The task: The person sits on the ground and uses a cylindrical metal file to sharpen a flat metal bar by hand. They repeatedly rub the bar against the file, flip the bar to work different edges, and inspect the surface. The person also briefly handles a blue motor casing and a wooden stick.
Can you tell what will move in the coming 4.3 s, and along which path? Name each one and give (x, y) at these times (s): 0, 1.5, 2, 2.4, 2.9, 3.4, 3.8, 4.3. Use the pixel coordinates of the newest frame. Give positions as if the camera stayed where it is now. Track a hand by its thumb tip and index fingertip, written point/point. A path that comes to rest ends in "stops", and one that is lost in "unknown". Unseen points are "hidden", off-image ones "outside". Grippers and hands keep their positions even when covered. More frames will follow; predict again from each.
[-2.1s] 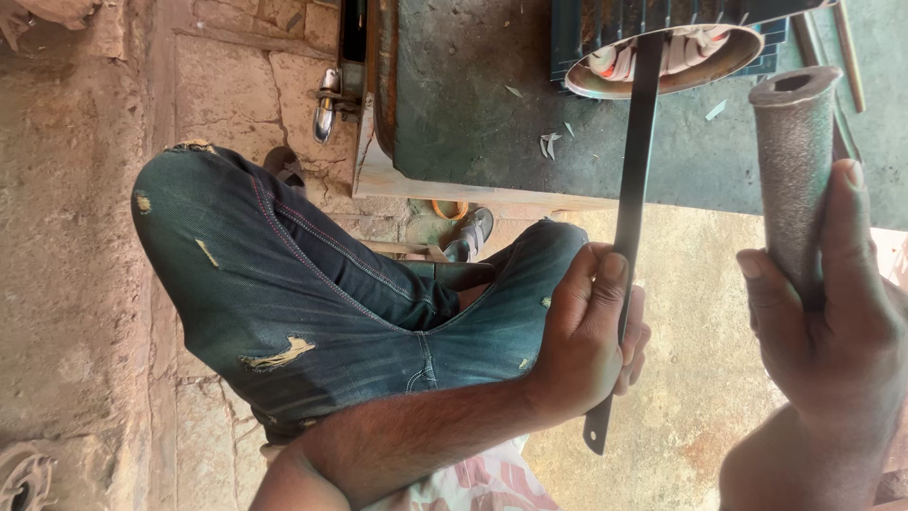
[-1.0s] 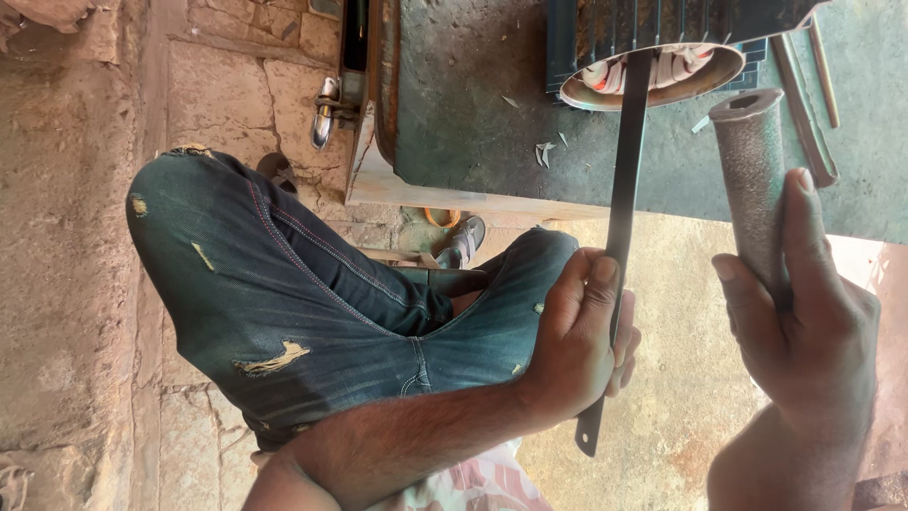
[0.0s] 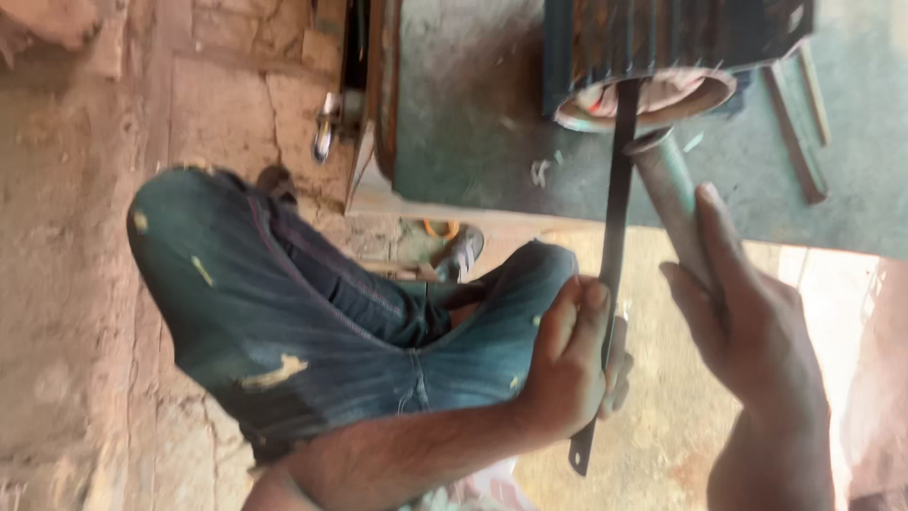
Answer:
flat dark metal blade: (611, 275) (618, 266) (623, 259) (631, 261) stops
metal pipe with flared ends: (681, 224) (756, 213) (696, 226) (879, 203) (817, 196) (698, 218) (765, 211) (860, 195)
left hand: (598, 285)/(616, 310) (614, 254)/(630, 289) (619, 266)/(639, 286) (629, 259)/(645, 285) (626, 264)/(645, 292) (626, 264)/(644, 282) (631, 278)/(647, 291) (624, 266)/(643, 286)
right hand: (671, 270)/(709, 196) (718, 253)/(779, 177) (682, 279)/(731, 208) (706, 259)/(767, 182) (763, 232)/(867, 163) (682, 267)/(729, 193) (730, 259)/(813, 187) (762, 246)/(853, 183)

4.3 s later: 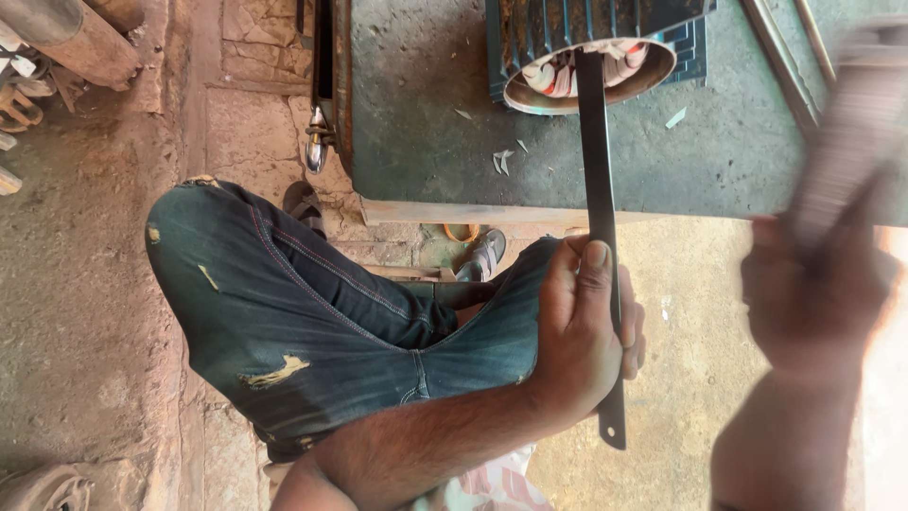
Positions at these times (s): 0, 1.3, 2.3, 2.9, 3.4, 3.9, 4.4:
flat dark metal blade: (603, 246) (584, 247) (589, 247) (583, 246) (580, 252) (589, 258) (568, 264)
metal pipe with flared ends: (840, 156) (781, 176) (731, 196) (653, 184) (653, 189) (704, 227) (682, 229)
left hand: (594, 246)/(620, 266) (570, 239)/(595, 271) (585, 272)/(603, 289) (576, 271)/(599, 288) (576, 278)/(592, 297) (576, 304)/(592, 317) (559, 298)/(579, 304)
right hand: (744, 218)/(833, 144) (740, 229)/(820, 139) (707, 245)/(767, 166) (653, 241)/(684, 162) (647, 242)/(681, 163) (676, 280)/(743, 211) (649, 276)/(715, 212)

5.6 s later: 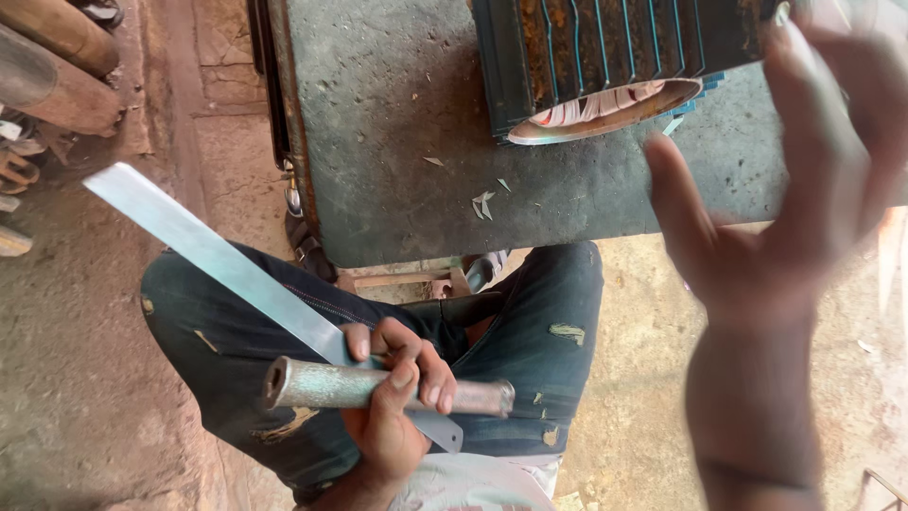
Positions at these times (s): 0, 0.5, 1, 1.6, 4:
flat dark metal blade: (272, 302) (286, 299) (284, 292) (284, 283) (266, 292)
metal pipe with flared ends: (389, 389) (384, 383) (378, 372) (376, 365) (368, 395)
blue finned motor casing: (596, 43) (621, 40) (617, 52) (606, 62) (614, 52)
left hand: (408, 364)/(372, 351) (403, 359)/(371, 353) (398, 346)/(367, 343) (396, 339)/(367, 335) (396, 368)/(359, 359)
right hand: (658, 155)/(762, 60) (613, 119)/(659, 7) (604, 117)/(659, 9) (599, 142)/(656, 28) (641, 111)/(701, 13)

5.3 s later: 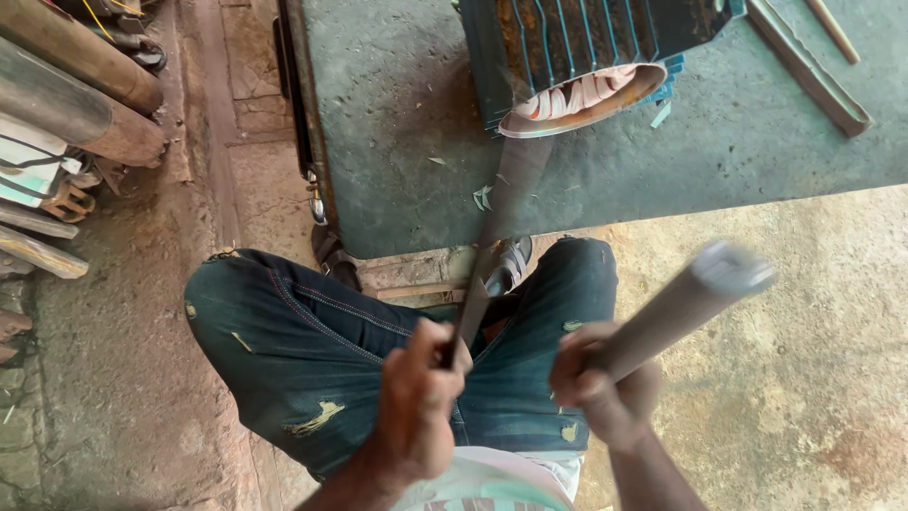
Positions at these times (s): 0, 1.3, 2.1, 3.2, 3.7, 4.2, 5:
flat dark metal blade: (478, 291) (582, 266) (602, 265) (602, 252) (595, 266) (587, 276) (604, 269)
metal pipe with flared ends: (660, 324) (754, 244) (773, 186) (644, 205) (693, 209) (748, 186) (686, 214)
left hand: (457, 377)/(462, 357) (572, 278)/(588, 332) (604, 271)/(622, 291) (605, 266)/(627, 289) (602, 288)/(622, 304) (590, 299)/(610, 317) (605, 304)/(620, 324)
right hand: (588, 382)/(565, 346) (712, 317)/(730, 257) (703, 265)/(755, 206) (652, 264)/(680, 205) (683, 274)/(726, 216) (715, 269)/(776, 216) (680, 278)/(722, 224)

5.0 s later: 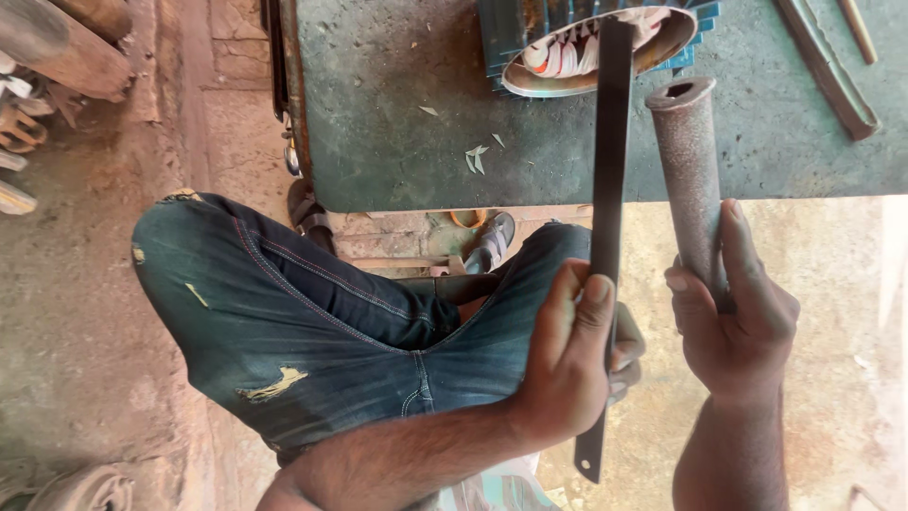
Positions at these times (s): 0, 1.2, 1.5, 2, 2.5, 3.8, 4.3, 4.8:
flat dark metal blade: (606, 247) (619, 235) (614, 231) (613, 240) (613, 247) (612, 236) (619, 239) (620, 237)
metal pipe with flared ends: (695, 202) (824, 178) (681, 183) (683, 189) (687, 198) (743, 191) (752, 198) (707, 202)
left hand: (603, 284)/(615, 308) (615, 234)/(630, 268) (605, 228)/(626, 270) (603, 232)/(626, 292) (597, 246)/(616, 325) (604, 253)/(624, 285) (611, 235)/(630, 276) (617, 245)/(636, 275)
right hand: (679, 269)/(732, 215) (776, 268)/(870, 218) (709, 261)/(740, 200) (691, 265)/(729, 193) (696, 264)/(730, 198) (727, 263)/(787, 195) (729, 267)/(781, 200) (708, 272)/(749, 204)

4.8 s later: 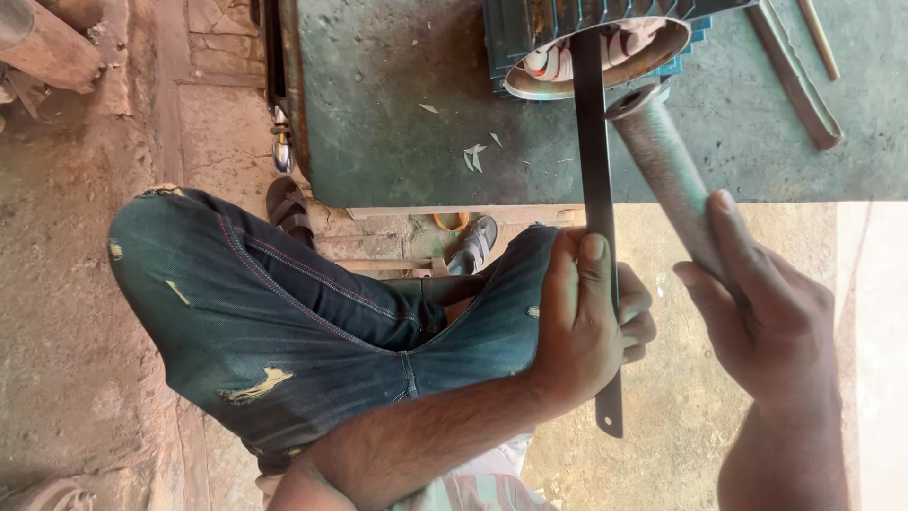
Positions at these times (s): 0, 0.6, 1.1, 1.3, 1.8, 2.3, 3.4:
flat dark metal blade: (600, 230) (608, 227) (596, 234) (594, 231) (597, 245) (591, 238) (707, 304)
metal pipe with flared ends: (681, 196) (669, 177) (661, 192) (683, 200) (661, 207) (666, 205) (784, 256)
left hand: (597, 238)/(615, 267) (598, 225)/(620, 264) (591, 245)/(613, 288) (590, 237)/(607, 275) (586, 245)/(605, 309) (585, 255)/(601, 286) (653, 373)/(627, 366)
right hand: (682, 263)/(721, 197) (679, 257)/(717, 191) (668, 265)/(699, 197) (682, 266)/(718, 203) (667, 269)/(699, 205) (665, 273)/(704, 209) (686, 318)/(710, 263)

